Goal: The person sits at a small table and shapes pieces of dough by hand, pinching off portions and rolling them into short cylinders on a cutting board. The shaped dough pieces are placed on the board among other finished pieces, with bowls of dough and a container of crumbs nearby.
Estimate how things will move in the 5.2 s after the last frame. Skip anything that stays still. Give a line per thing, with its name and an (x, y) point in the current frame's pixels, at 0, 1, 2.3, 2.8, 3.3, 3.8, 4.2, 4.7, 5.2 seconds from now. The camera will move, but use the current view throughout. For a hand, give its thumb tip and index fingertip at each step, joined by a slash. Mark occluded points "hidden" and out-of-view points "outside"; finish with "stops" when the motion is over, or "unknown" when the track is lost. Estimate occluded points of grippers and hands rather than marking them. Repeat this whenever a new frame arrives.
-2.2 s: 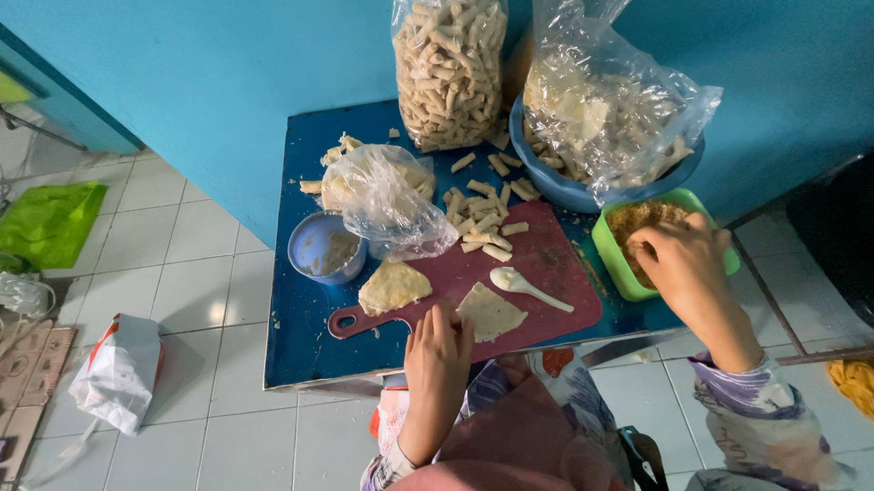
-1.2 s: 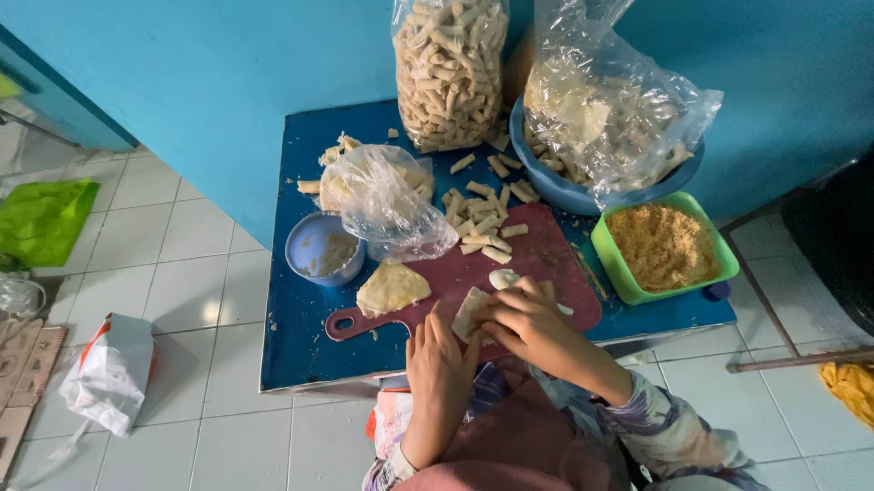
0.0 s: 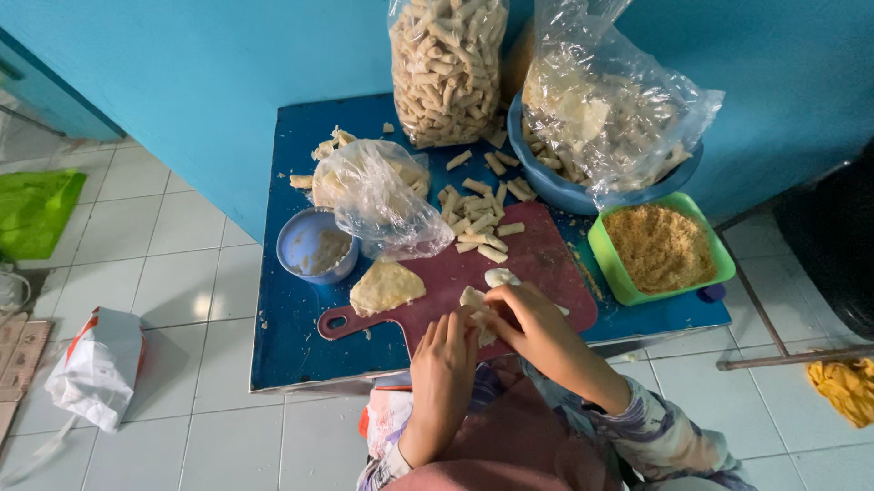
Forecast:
thin dough wrapper: (478, 311) (475, 313) (470, 299) (470, 297) (463, 291) (457, 285) (501, 245) (516, 243) (516, 243)
left hand: (472, 331)/(466, 322) (466, 342)/(466, 330) (464, 317)/(466, 298) (458, 323)/(460, 300) (448, 308)/(452, 268) (401, 301)/(392, 283) (406, 292)/(401, 288) (394, 291)/(392, 286) (366, 282)/(365, 282)
right hand: (491, 319)/(487, 301) (486, 351)/(480, 328) (493, 317)/(483, 301) (492, 332)/(478, 305) (472, 297)/(463, 268) (463, 294)/(461, 275) (501, 260)/(507, 248) (453, 301)/(431, 285) (436, 305)/(406, 283)

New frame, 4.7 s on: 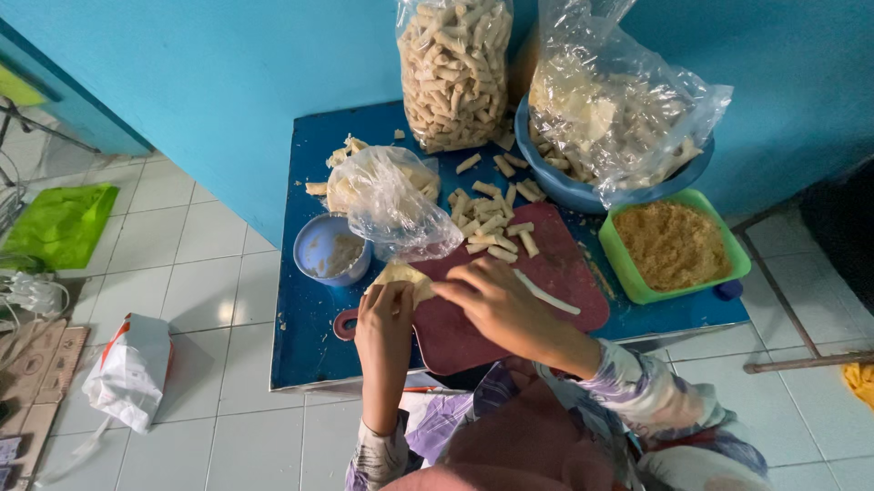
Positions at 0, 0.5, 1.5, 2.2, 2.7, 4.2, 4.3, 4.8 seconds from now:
white plastic spoon: (538, 292) (538, 292) (517, 279) (499, 273) (503, 272) (520, 281) stops
thin dough wrapper: (397, 277) (398, 282) (488, 306) (496, 313) (495, 310) (494, 320) (494, 320) (478, 316)
left hand: (408, 293)/(406, 288) (381, 284)/(380, 284) (512, 330)/(510, 318) (481, 329)/(478, 314) (481, 324)/(478, 313) (464, 328)/(453, 325) (465, 330)/(452, 319) (483, 340)/(455, 317)
right hand: (466, 302)/(444, 286) (450, 306)/(419, 285) (531, 299)/(528, 279) (523, 294)/(502, 274) (524, 292)/(513, 274) (644, 247)/(648, 250) (606, 260)/(611, 255) (494, 337)/(489, 322)

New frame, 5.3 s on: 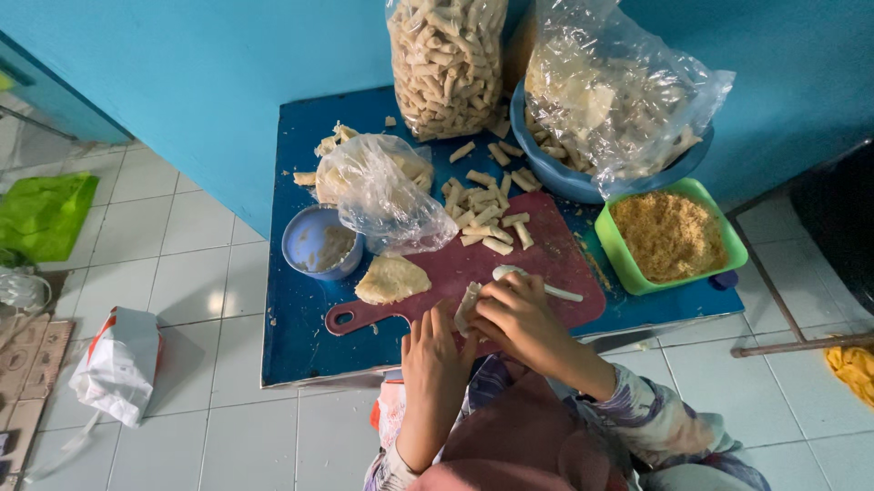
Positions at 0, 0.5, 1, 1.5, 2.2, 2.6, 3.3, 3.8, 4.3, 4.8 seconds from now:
thin dough wrapper: (468, 308) (488, 310) (485, 308) (481, 307) (476, 301) (473, 295) (473, 295) (472, 293) (472, 286) (462, 283)
left hand: (474, 333)/(449, 306) (477, 322)/(467, 308) (485, 325)/(476, 316) (480, 326)/(469, 309) (471, 329)/(467, 324) (472, 318)/(467, 312) (470, 318)/(471, 309) (473, 315)/(467, 295) (461, 314)/(460, 283) (410, 292)/(394, 274)
right hand: (475, 327)/(474, 313) (514, 311)/(519, 300) (498, 315)/(504, 298) (501, 326)/(493, 311) (489, 342)/(481, 320) (488, 314)/(489, 305) (495, 317)/(489, 305) (492, 315)/(483, 298) (489, 308)/(477, 290) (480, 294)/(466, 268)

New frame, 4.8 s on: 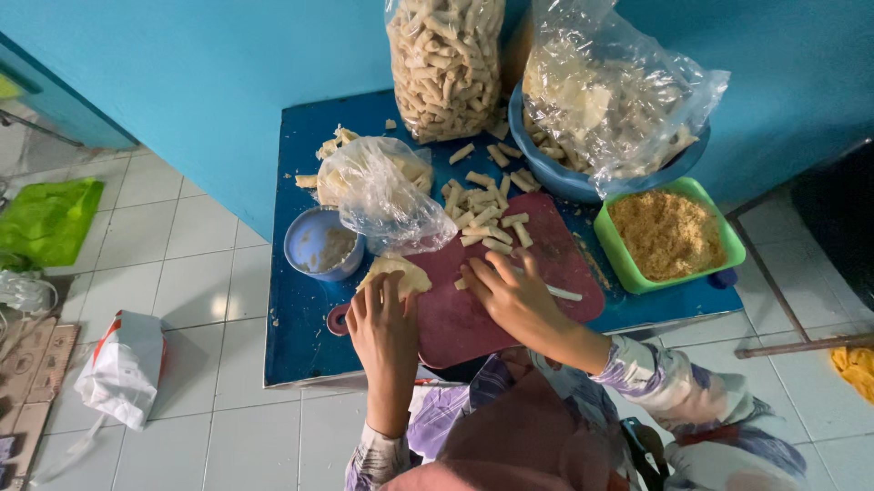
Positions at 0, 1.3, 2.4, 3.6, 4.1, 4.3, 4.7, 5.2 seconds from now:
white plastic spoon: (557, 292) (498, 270) stops
thin dough wrapper: (463, 284) (541, 203) stops
left hand: (411, 293)/(395, 275) (461, 320)/(450, 320) (474, 317)/(461, 316) (457, 324)/(448, 313) (456, 322)/(448, 311) (458, 325)/(449, 312) (470, 328)/(452, 311) (464, 322)/(457, 307)
right hand: (481, 294)/(467, 269) (522, 290)/(519, 277) (528, 288)/(518, 275) (653, 248)/(656, 247) (547, 279)/(555, 275) (488, 305)/(489, 300) (484, 328)/(475, 313) (519, 311)/(513, 294)

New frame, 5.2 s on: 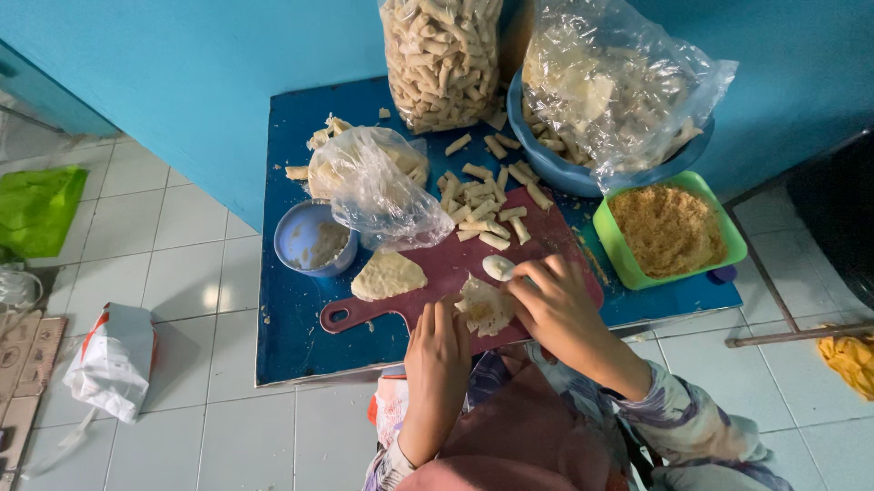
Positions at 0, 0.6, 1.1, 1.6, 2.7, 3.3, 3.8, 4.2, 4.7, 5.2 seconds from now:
thin dough wrapper: (482, 306) (481, 304) (479, 305) (476, 301) (474, 291) (473, 282) (471, 279) (471, 282) (464, 273) (476, 259)
left hand: (460, 316)/(453, 301) (477, 314)/(469, 310) (471, 321)/(461, 308) (467, 328)/(466, 315) (464, 321)/(470, 307) (466, 303)/(468, 285) (463, 304)/(462, 285) (452, 308)/(461, 271) (418, 287)/(405, 273) (398, 274)/(394, 271)
right hand: (515, 306)/(510, 288) (497, 308)/(499, 291) (499, 322)/(477, 306) (492, 341)/(480, 308) (495, 320)/(476, 302) (493, 303)/(487, 288) (492, 301)/(476, 280) (493, 298)/(479, 279) (479, 279)/(472, 260) (453, 255)/(455, 243)

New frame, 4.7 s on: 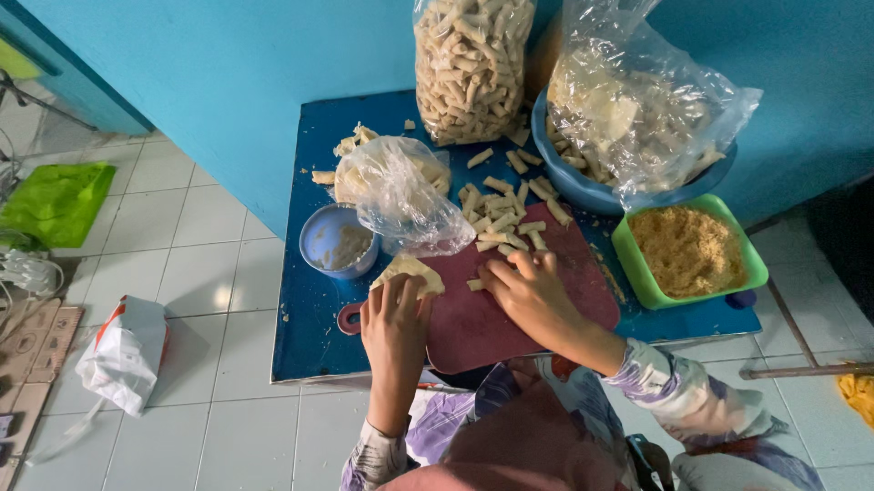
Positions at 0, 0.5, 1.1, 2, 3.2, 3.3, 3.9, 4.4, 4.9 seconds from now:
thin dough wrapper: (477, 284) (490, 271) (510, 253) stops
thin dough wrapper: hidden hidden (357, 278) (472, 305) (458, 309) (458, 309) (448, 315) (421, 291) (422, 291)
thin dough wrapper: hidden hidden hidden hidden hidden hidden (527, 291) (539, 294) (488, 329)
left hand: (431, 295)/(419, 281) (411, 282)/(408, 278) (330, 275)/(333, 274) (495, 332)/(487, 316) (484, 330)/(475, 318) (483, 330)/(474, 317) (412, 317)/(429, 299) (398, 294)/(404, 284) (407, 306)/(381, 288)
right hand: (491, 291)/(485, 272) (467, 266)/(470, 254) (453, 302)/(423, 277) (495, 310)/(484, 301) (498, 323)/(490, 315) (499, 324)/(496, 318) (571, 276)/(554, 270) (552, 284)/(563, 270) (533, 300)/(538, 286)

